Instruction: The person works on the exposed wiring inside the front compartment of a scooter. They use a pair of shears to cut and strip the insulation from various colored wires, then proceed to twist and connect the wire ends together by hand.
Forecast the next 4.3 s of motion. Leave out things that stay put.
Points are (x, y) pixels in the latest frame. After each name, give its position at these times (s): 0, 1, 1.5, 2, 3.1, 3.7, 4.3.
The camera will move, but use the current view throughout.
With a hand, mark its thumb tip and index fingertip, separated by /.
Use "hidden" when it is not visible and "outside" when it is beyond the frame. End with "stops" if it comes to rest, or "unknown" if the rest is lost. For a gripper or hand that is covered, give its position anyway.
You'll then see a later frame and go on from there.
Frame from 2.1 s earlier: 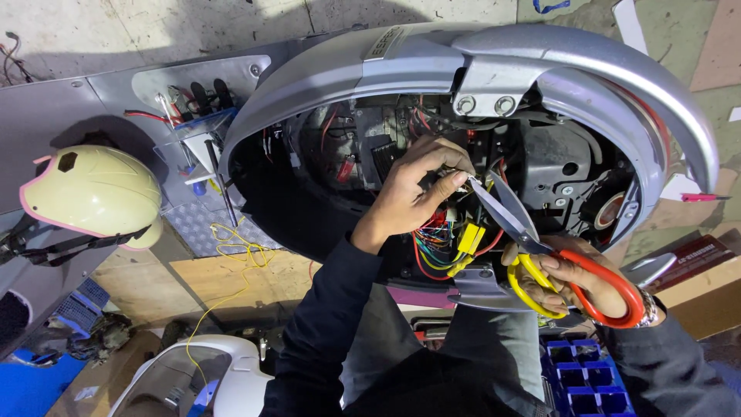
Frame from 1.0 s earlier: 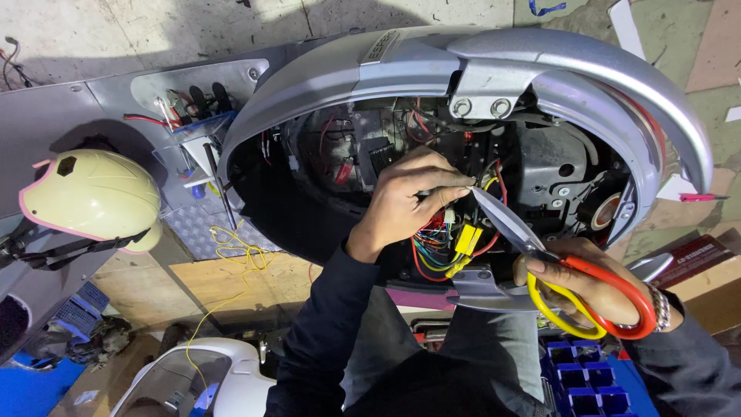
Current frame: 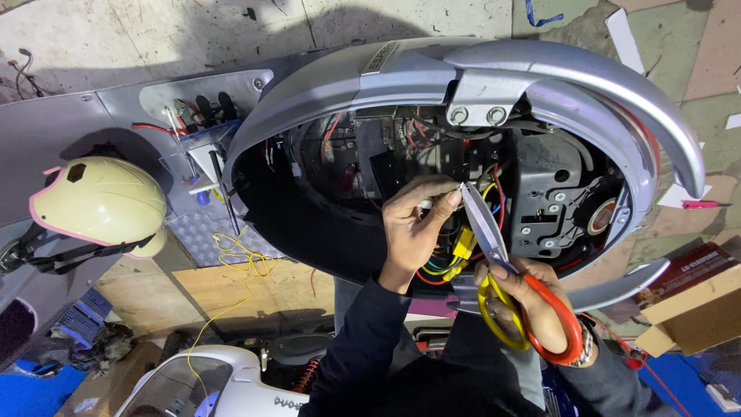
shears with red and yellow handles: (505, 268) (526, 212) (520, 226) (522, 211) (512, 208) (532, 223) (530, 244)
bundle of colored scooter wires: (449, 214) (462, 230) (476, 242) (475, 224) (466, 218) stops
left hand: (456, 193)/(459, 186) (469, 219)/(464, 208) (492, 228)/(481, 211) (486, 212)/(484, 210) (477, 185)/(472, 187) (414, 148)/(414, 139) (458, 200)/(457, 201)
right hand: (494, 266)/(478, 283) (482, 219)/(507, 200) (481, 231)/(507, 209) (481, 231)/(511, 205) (481, 220)/(501, 201) (487, 233)/(512, 212) (484, 242)/(511, 222)

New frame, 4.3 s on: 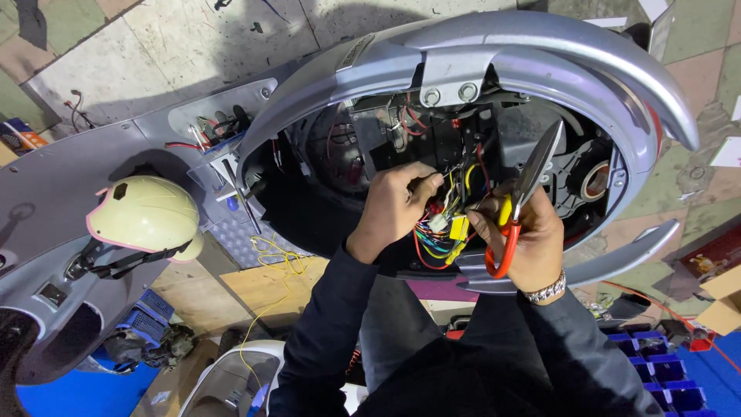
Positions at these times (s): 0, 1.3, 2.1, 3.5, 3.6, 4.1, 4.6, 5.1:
shears with red and yellow handles: (515, 214) (502, 222) (497, 245) (418, 374) (420, 377) (417, 378) (419, 371) (427, 354)
bundle of colored scooter wires: (449, 193) (450, 180) (438, 172) (432, 180) stops
white connector with short wires: hidden hidden hidden (376, 360) (376, 366) (386, 393) (389, 389) (396, 388)
left hand: (440, 178)/(439, 179) (435, 181)/(444, 156) (434, 184)/(434, 180) (372, 357)/(368, 347) (371, 359)/(366, 356) (382, 385)/(380, 382) (385, 384)/(384, 377) (392, 381)/(387, 374)
right hand: (470, 217)/(494, 194) (468, 221)/(489, 198) (463, 241)/(482, 221) (416, 354)/(416, 336) (417, 355)/(418, 340) (414, 357)/(421, 343) (419, 350)/(426, 336) (424, 333)/(432, 322)

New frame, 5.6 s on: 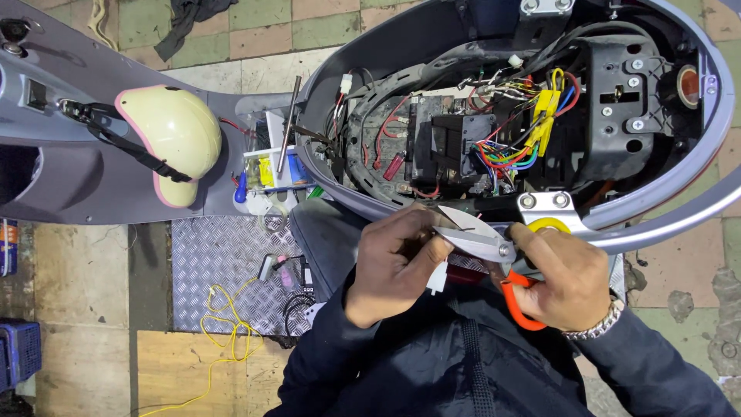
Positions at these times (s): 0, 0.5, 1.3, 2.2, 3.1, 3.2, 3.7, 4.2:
shears with red and yellow handles: (505, 251) (507, 254) (518, 266) (699, 125) (674, 139) stops
white connector with short wires: (439, 269) (431, 282) (414, 287) (447, 243) (381, 223) (343, 228) (289, 190) (305, 174)
left hand: (450, 237)/(450, 226) (443, 243)/(444, 240) (450, 259)/(469, 254) (453, 207)/(465, 203) (359, 195)/(362, 192) (321, 201)/(322, 199) (222, 157)/(219, 161) (265, 133)/(266, 137)
right hand: (496, 272)/(514, 232) (498, 274)/(516, 232) (514, 287)/(525, 239) (673, 157)/(723, 131) (378, 222)/(378, 215) (339, 229)/(338, 224) (284, 193)/(284, 193) (304, 171)/(303, 176)

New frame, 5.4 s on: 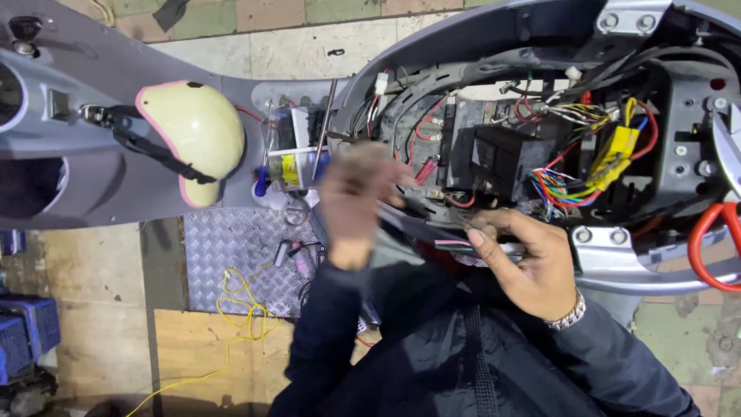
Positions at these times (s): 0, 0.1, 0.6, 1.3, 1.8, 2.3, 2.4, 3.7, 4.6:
white connector with short wires: (469, 247) (492, 260) (556, 285) (554, 288) (565, 291) (572, 282) (575, 278) (635, 77) (634, 84)
small black heat-shrink tube: hidden (469, 206) (536, 242) (539, 250) (561, 266) (556, 273) (563, 270) hidden hidden
left hand: (393, 164)/(379, 162) (461, 198)/(454, 185) (532, 224)/(524, 220) (533, 233)/(523, 226) (547, 258)/(538, 239) (563, 268)/(566, 248) (563, 267)/(569, 254) (613, 85)/(617, 78) (626, 78)/(630, 70)
right hand: (471, 234)/(472, 228) (495, 246)/(496, 241) (563, 268)/(563, 265) (562, 273)/(559, 271) (571, 275)/(561, 273) (554, 268)/(561, 233) (557, 266)/(557, 226) (644, 72)/(643, 72) (642, 77)/(643, 73)

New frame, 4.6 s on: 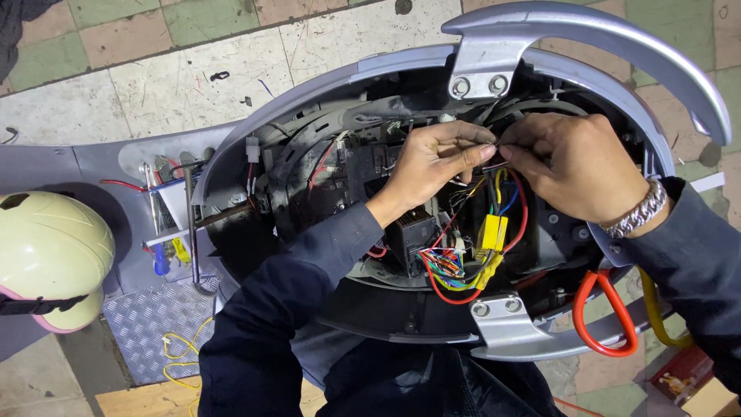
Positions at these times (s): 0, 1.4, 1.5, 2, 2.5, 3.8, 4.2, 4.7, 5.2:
bundle of colored scooter wires: (472, 176) (480, 175) (481, 175) (482, 174) (481, 180) (478, 198) (470, 193) (476, 197) (483, 196)
white connector with short wires: (498, 158) (503, 158) (506, 158) (500, 161) (494, 163) (495, 178) (490, 184) (490, 184) hidden
left hand: (488, 154)/(493, 141) (487, 159)/(491, 145) (480, 164)/(491, 145) (491, 161)/(497, 152) (480, 171)/(486, 160) (490, 182)/(493, 177) (478, 175)/(484, 164) (489, 179)/(493, 169) (495, 183)/(489, 174)
right hand: (504, 153)/(504, 144) (504, 171)/(510, 132) (507, 164)/(515, 134) (519, 159)/(511, 157) (496, 171)/(500, 159) (499, 191)/(494, 173) (490, 179)/(493, 170) (494, 180)/(495, 170) (495, 183)/(497, 179)

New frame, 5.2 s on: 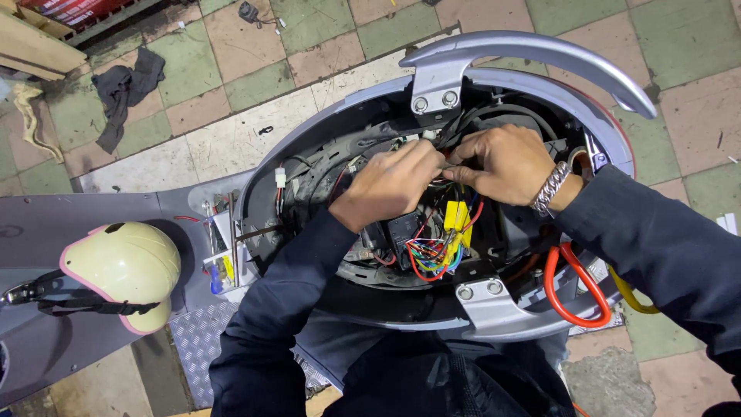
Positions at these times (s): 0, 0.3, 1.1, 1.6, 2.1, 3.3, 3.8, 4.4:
white connector with short wires: hidden hidden hidden hidden hidden (475, 168) (502, 162) (478, 168)
left hand: (439, 169)/(438, 164) (437, 169)/(432, 163) (434, 174)/(439, 169) (434, 176)/(437, 165) (430, 178)/(437, 170) (459, 167)/(460, 147) (455, 161)/(455, 156) (455, 163)/(459, 159)
right hand: (445, 172)/(451, 170) (446, 176)/(449, 172) (444, 177)/(448, 174) (446, 176)/(448, 172) (445, 172)/(453, 171) (472, 164)/(471, 152) (486, 166)/(481, 156) (484, 164)/(487, 153)

